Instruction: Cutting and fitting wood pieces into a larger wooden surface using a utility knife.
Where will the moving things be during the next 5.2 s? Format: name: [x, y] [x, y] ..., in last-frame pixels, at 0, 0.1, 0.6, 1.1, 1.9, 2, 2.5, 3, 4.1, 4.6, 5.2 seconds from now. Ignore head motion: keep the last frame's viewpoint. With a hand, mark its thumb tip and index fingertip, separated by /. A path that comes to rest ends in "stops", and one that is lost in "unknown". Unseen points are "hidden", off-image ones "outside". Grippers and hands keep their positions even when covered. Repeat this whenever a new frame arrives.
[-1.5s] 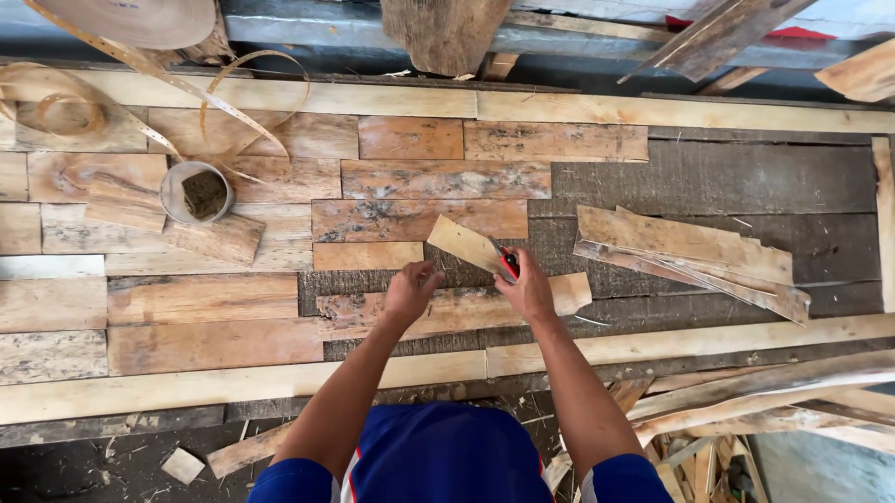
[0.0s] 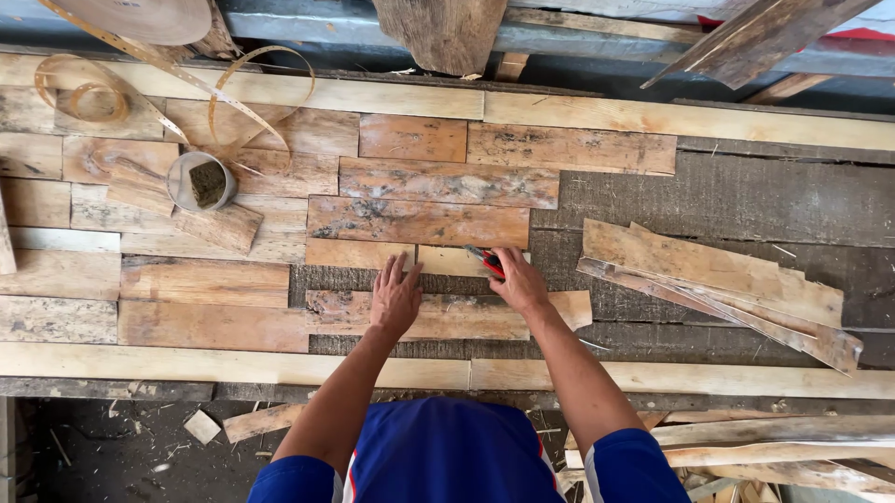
red utility knife: [489, 261] [489, 262] [486, 260] [533, 261] [540, 259] [542, 260] [540, 260] [527, 273] [543, 278] [536, 209] [551, 213]
long black-speckled wood strip: [422, 316] [422, 316] [422, 316] [422, 316] [422, 316] [422, 316] [425, 314] [424, 314] [420, 256] [421, 180] [416, 169]
tan wood strip with dark stain: [571, 309] [571, 309] [571, 309] [571, 309] [571, 309] [571, 309] [571, 309] [571, 309] [571, 309] [571, 309] [483, 306]
left hand: [417, 289]/[418, 262] [417, 289]/[419, 262] [417, 288]/[419, 262] [416, 288]/[419, 261] [414, 283]/[413, 259] [412, 285]/[409, 266] [413, 288]/[411, 272] [421, 319]/[414, 286] [413, 283]/[410, 236] [400, 257]/[402, 247] [421, 316]/[417, 290]
right hand: [490, 281]/[496, 249] [491, 280]/[495, 248] [488, 279]/[494, 246] [524, 262]/[535, 258] [525, 263]/[536, 262] [527, 263]/[537, 263] [527, 263]/[537, 262] [513, 273]/[525, 274] [531, 265]/[535, 268] [523, 198]/[526, 203] [535, 206]/[541, 200]

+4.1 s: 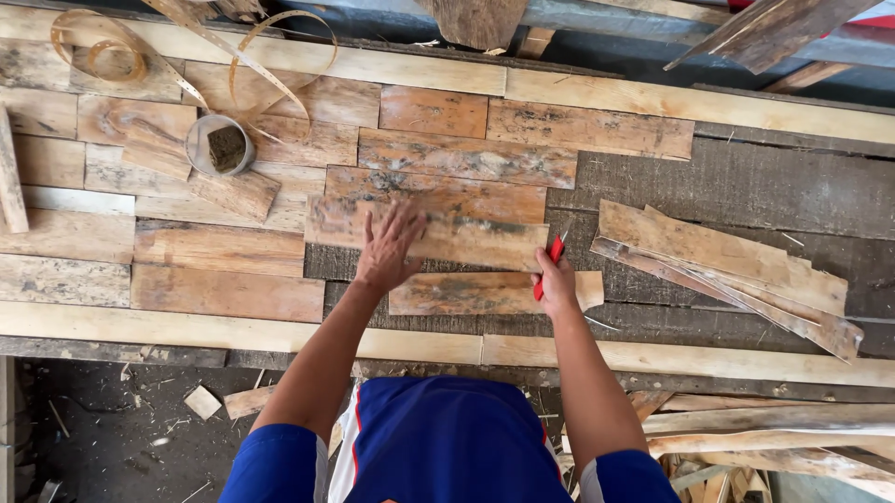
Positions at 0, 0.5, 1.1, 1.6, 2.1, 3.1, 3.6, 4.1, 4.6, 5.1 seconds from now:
red utility knife: [551, 261] [547, 192] [561, 197] [487, 274] [448, 268] [393, 256] [393, 253] [394, 256] [392, 256] [438, 266]
long black-speckled wood strip: [428, 235] [431, 157] [428, 145] stops
tan wood strip with dark stain: [492, 293] [492, 293] [488, 288] [483, 280] [457, 271] [412, 257] stops
left hand: [423, 261]/[421, 214] [410, 234]/[413, 225] [429, 294]/[425, 268] [423, 299]/[430, 260] [393, 283]/[398, 253] [346, 289]/[344, 251] [348, 288]/[345, 250] [347, 287]/[344, 250] [347, 287]/[343, 250] [370, 285]/[368, 249]
right hand: [540, 248]/[543, 251] [534, 181]/[537, 185] [546, 189]/[551, 184] [478, 303]/[493, 252] [450, 297]/[459, 247] [394, 283]/[403, 231] [395, 281]/[402, 229] [393, 281]/[402, 231] [392, 280]/[402, 232] [428, 275]/[446, 250]

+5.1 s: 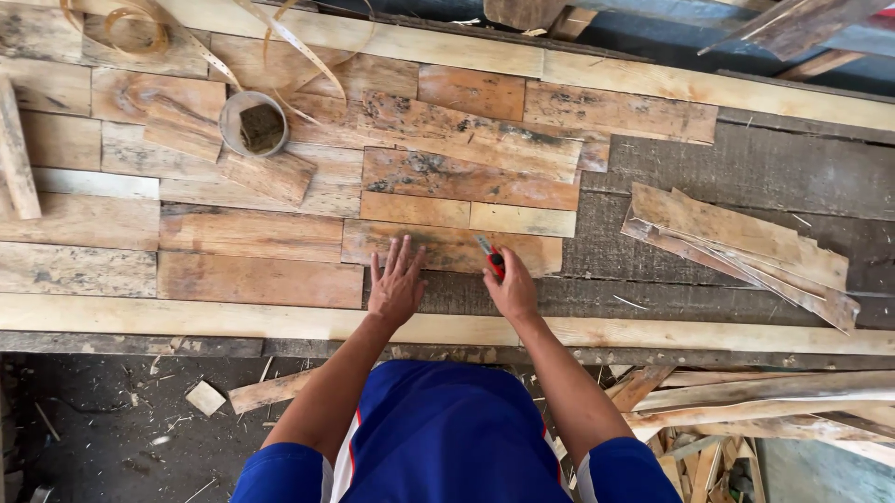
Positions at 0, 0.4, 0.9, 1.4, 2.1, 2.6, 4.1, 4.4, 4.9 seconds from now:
red utility knife: [494, 260] [577, 275] [583, 291] [572, 289] [556, 272] [554, 271] [553, 278] [552, 286] [552, 300]
tan wood strip with dark stain: [452, 249] [456, 253] [468, 257] stops
left hand: [424, 282]/[421, 245] [513, 300]/[513, 262] [532, 300]/[523, 259] [519, 286]/[521, 266] [521, 280]/[524, 253] stops
right hand: [484, 270]/[501, 245] [567, 278]/[577, 270] [573, 296]/[583, 285] [568, 304]/[581, 278] [550, 296]/[570, 261] [547, 294]/[566, 257] [545, 300]/[564, 263] [544, 307]/[564, 271] [544, 323]/[564, 285]

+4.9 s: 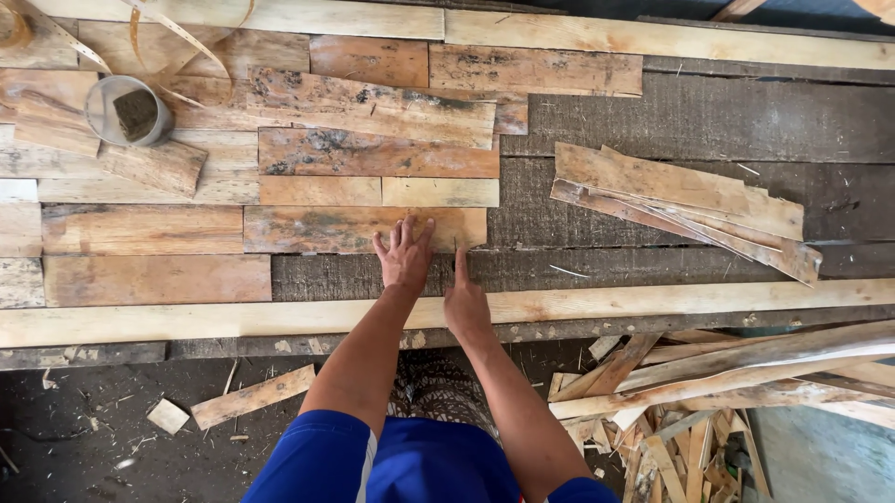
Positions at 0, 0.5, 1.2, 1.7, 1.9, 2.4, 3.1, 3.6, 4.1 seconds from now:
red utility knife: [457, 263] [463, 276] [459, 232] [459, 232] [458, 231] [457, 231] [456, 249] [458, 274] [462, 277]
right hand: [451, 288]/[469, 246] [458, 300]/[471, 263] [458, 253]/[468, 216] [458, 251]/[468, 213] [456, 251]/[467, 214] [454, 248]/[466, 214] [455, 270]/[466, 233] [453, 293]/[465, 256] [463, 291]/[469, 256]

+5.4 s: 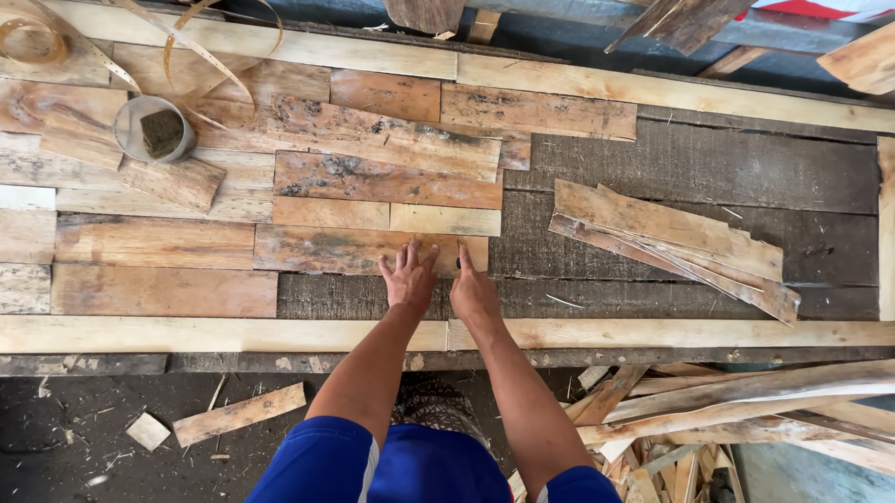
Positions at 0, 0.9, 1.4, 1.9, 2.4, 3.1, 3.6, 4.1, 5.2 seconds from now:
red utility knife: [460, 261] [465, 298] [461, 262] [462, 260] [462, 269] [461, 297] [464, 313] [496, 269] [474, 257]
right hand: [458, 276]/[470, 244] [464, 320]/[474, 286] [460, 280]/[471, 245] [460, 280]/[472, 244] [459, 289]/[472, 254] [455, 319]/[470, 283] [459, 334]/[472, 299] [484, 277]/[494, 281] [470, 263]/[480, 260]

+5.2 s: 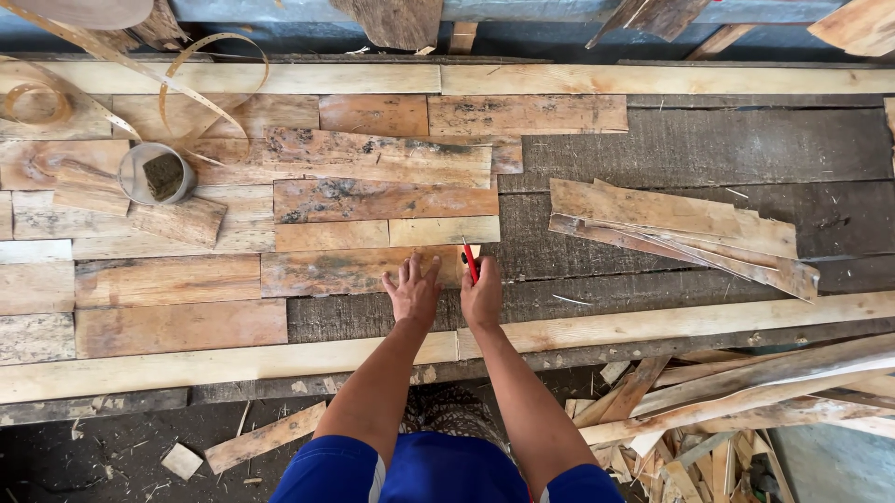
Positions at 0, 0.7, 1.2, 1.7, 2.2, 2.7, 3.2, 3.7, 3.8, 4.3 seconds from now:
red utility knife: [470, 261] [509, 275] [467, 308] [467, 307] [467, 309] [468, 307] [467, 305] [466, 301] [468, 301] [479, 306]
small square wood offcut: [474, 253] [490, 265] stops
right hand: [467, 268]/[476, 263] [502, 279]/[510, 279] [465, 328]/[477, 293] [462, 328]/[475, 292] [468, 332]/[475, 296] [466, 324]/[477, 291] [465, 322]/[476, 289] [472, 321]/[473, 288] [471, 320]/[472, 287] [471, 318]/[483, 306]

